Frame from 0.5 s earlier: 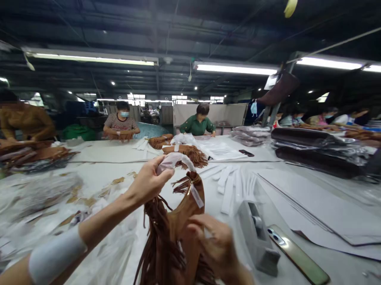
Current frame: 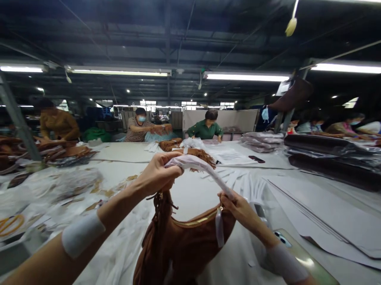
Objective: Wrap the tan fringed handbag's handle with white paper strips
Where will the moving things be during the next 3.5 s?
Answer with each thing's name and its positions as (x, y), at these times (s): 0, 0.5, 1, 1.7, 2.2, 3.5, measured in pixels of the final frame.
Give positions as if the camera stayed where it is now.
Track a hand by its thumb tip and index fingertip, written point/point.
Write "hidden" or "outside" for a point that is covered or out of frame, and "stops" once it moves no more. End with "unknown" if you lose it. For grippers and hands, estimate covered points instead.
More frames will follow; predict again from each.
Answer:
tan fringed handbag: (185, 249) (199, 267) (192, 249) (193, 257) (209, 217) (218, 269)
left hand: (182, 174)/(190, 164) (175, 166)/(167, 172) (161, 170)/(158, 176) (166, 226)/(160, 212) (169, 199)/(154, 179) (159, 196)/(163, 180)
right hand: (221, 198)/(220, 200) (257, 185)/(227, 193) (223, 191)/(226, 199) (226, 221)/(226, 210) unknown

